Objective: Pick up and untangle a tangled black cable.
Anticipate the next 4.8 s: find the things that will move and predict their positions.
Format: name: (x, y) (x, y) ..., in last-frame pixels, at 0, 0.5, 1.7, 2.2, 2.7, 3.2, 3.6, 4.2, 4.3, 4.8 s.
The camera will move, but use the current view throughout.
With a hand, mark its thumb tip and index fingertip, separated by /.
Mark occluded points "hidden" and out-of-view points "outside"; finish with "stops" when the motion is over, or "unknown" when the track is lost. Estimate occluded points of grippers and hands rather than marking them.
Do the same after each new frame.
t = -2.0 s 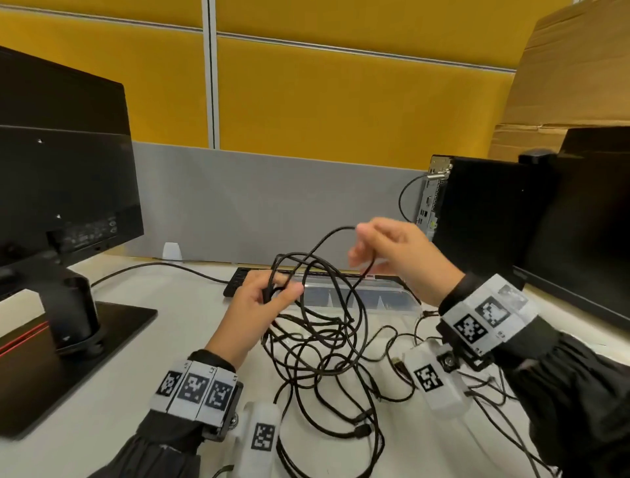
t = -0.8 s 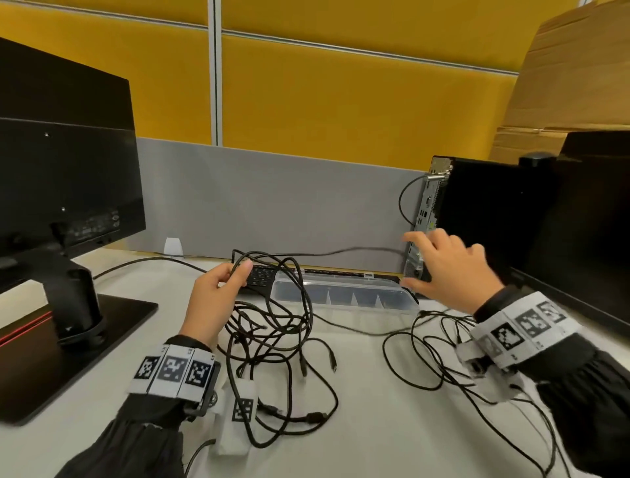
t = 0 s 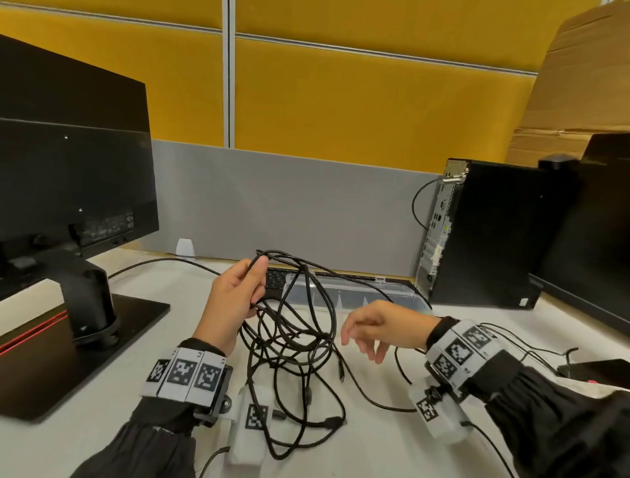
thick black cable: (290, 335) (297, 327) (307, 341) (316, 358) (329, 349) (280, 353) (328, 332) (315, 345) (316, 345) (322, 348)
tangle of thin black cables: (502, 345) (502, 345) (451, 362) (506, 347) (506, 347) (441, 368) (417, 378) (537, 401) stops
left hand: (263, 256)/(265, 279) (263, 254)/(267, 277) (284, 270)/(287, 282) (297, 308)/(325, 277) (298, 286)/(306, 298) (239, 242)/(253, 248) (321, 230)/(322, 215) (328, 276)/(341, 289) (330, 276)/(343, 291) (361, 290)/(362, 279)
right hand: (349, 330)/(341, 340) (344, 315)/(343, 326) (423, 299)/(423, 308) (298, 298)/(293, 265) (365, 279)/(356, 272) (440, 335)/(419, 306) (351, 231)/(357, 267) (576, 106)/(543, 111) (605, 115)/(570, 110) (343, 257)/(365, 280)

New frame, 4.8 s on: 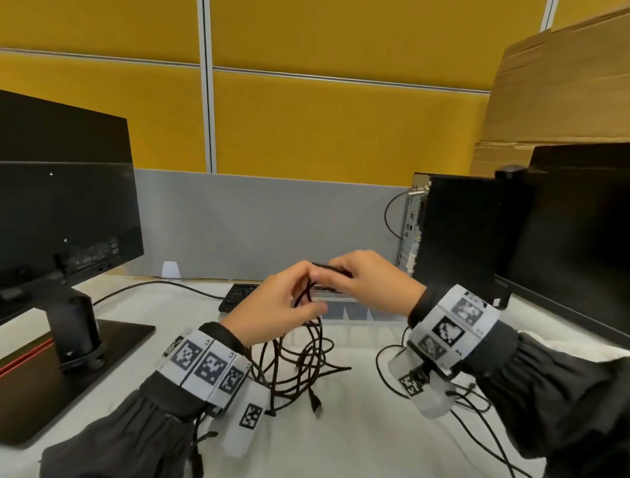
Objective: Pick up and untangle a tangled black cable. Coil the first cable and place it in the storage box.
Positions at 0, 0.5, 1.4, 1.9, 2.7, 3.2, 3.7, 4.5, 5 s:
thick black cable: (293, 355) (253, 346) (267, 371) (278, 374) (295, 361) (301, 364) (259, 359) (274, 364) (281, 360)
left hand: (327, 299)/(328, 289) (240, 265)/(246, 294) (337, 348)/(337, 275) (334, 315)/(331, 342) (342, 310)/(343, 291) (304, 347)/(297, 368) (210, 308)/(206, 315) (317, 346)/(314, 359) (295, 297)/(301, 316)
right hand: (309, 270)/(332, 290) (512, 155)/(504, 182) (424, 173)/(413, 202) (474, 146)/(440, 139) (392, 240)/(400, 263) (579, 202)/(553, 213) (572, 220)/(548, 239) (492, 285)/(512, 288) (353, 318)/(344, 318)

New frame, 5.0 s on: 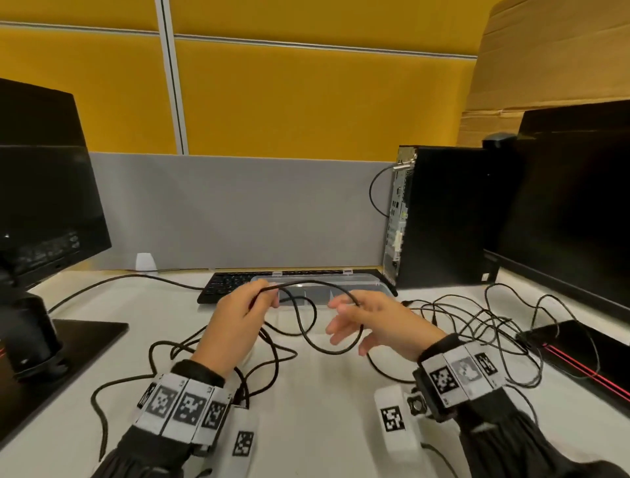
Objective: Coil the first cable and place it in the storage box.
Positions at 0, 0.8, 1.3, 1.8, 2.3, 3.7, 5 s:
thick black cable: (258, 355) (249, 369) (255, 376) (255, 376) (263, 375) (311, 325) (364, 153)
left hand: (272, 285)/(279, 306) (250, 288)/(236, 310) (312, 320)/(300, 332) (263, 299)/(268, 315) (272, 370)/(268, 364) (294, 238)/(287, 193) (311, 161)/(293, 186)
right hand: (336, 303)/(328, 304) (503, 265)/(489, 264) (321, 324)/(329, 347) (446, 252)/(440, 269) (378, 290)/(374, 266) (348, 214)/(347, 238) (365, 150)/(355, 205)

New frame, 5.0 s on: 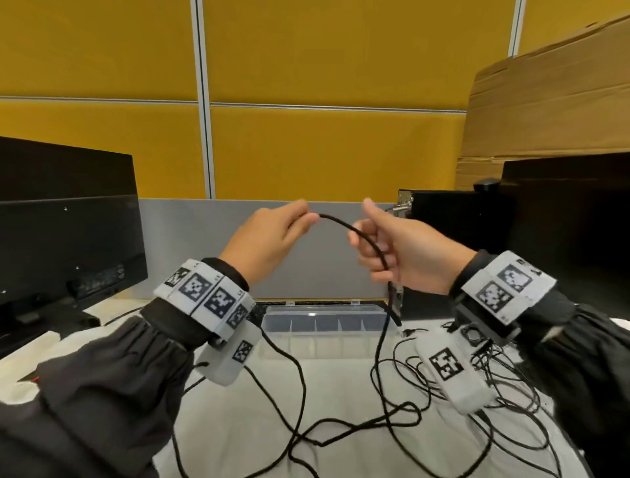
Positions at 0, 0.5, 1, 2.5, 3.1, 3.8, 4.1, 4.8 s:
thick black cable: (340, 222) (337, 228) (339, 237) hidden (313, 291) (322, 312) (299, 345) (324, 339)
left hand: (317, 213)/(304, 230) (294, 237)/(277, 255) (320, 244)/(300, 260) (337, 287)/(331, 307) (308, 293)/(306, 313) (311, 312)/(333, 307) (283, 298)/(304, 292) (325, 324)/(352, 327)
right hand: (356, 205)/(349, 246) (475, 180)/(490, 186) (379, 221)/(384, 227) (318, 299)/(331, 294) (335, 303)/(341, 255) (367, 329)/(352, 332) (310, 390)/(292, 387) (345, 327)/(327, 325)

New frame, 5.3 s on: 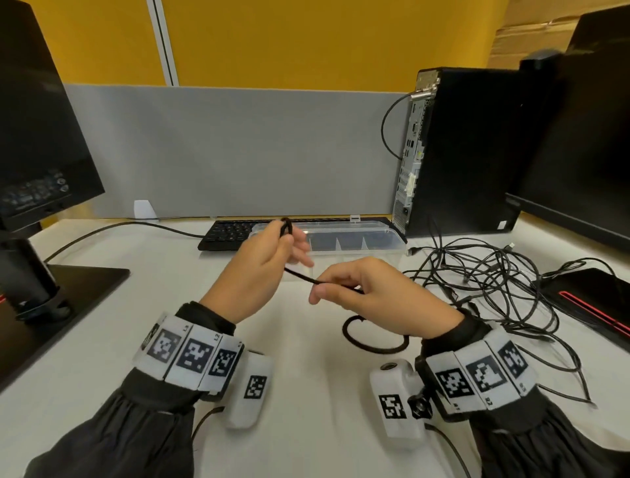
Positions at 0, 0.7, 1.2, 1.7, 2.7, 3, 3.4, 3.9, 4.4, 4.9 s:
thick black cable: (295, 271) (333, 223) (308, 265) (316, 238) (319, 224) (314, 197) (272, 225) (314, 260) (249, 222) (249, 241)
left hand: (286, 231)/(306, 238) (257, 234)/(239, 253) (282, 236)/(266, 265) (312, 236)/(332, 262) (273, 215)/(285, 235) (241, 224)/(247, 238) (262, 208)/(267, 230) (310, 211)/(324, 274) (229, 185)/(253, 178) (248, 197)/(267, 211)
right hand: (312, 288)/(308, 302) (441, 179)/(446, 215) (412, 144)/(442, 106) (347, 178)/(345, 192) (439, 156)/(480, 165) (501, 86)/(552, 103) (331, 250)/(326, 196) (312, 213)/(322, 223) (310, 283)/(309, 285) (307, 264)/(329, 273)

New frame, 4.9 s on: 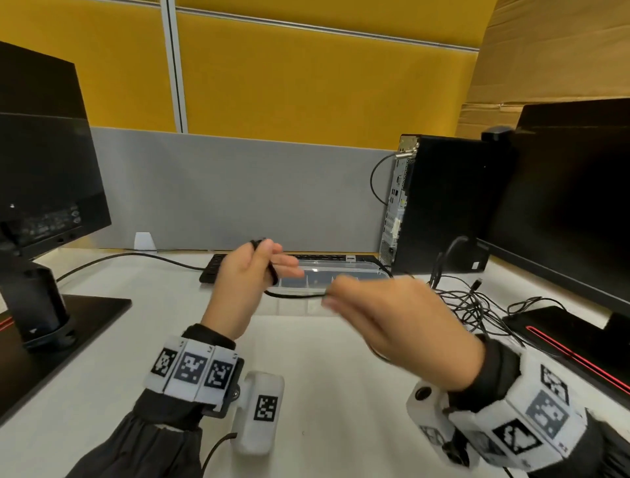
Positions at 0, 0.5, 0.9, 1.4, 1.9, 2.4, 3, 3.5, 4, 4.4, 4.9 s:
thick black cable: (271, 276) (272, 251) (305, 293) (267, 210) (265, 229) (266, 214) (261, 230) (306, 308) (287, 236) (293, 285) (259, 265)
left hand: (265, 237)/(281, 250) (246, 222)/(274, 224) (333, 312)/(313, 313) (200, 219)/(188, 253) (241, 237)/(229, 264) (154, 219)/(162, 245) (222, 233)/(229, 262) (315, 292)/(301, 320) (291, 221)/(305, 207) (323, 322)/(297, 291) (213, 260)/(203, 287)
right hand: (327, 297)/(340, 305) (311, 311)/(311, 331) (354, 291)/(370, 303) (450, 260)/(477, 265) (324, 263)/(318, 269) (440, 210)/(433, 219) (375, 217)/(368, 188) (375, 246)/(358, 253) (296, 312)/(279, 324) (356, 313)/(358, 335) (474, 249)/(482, 272)

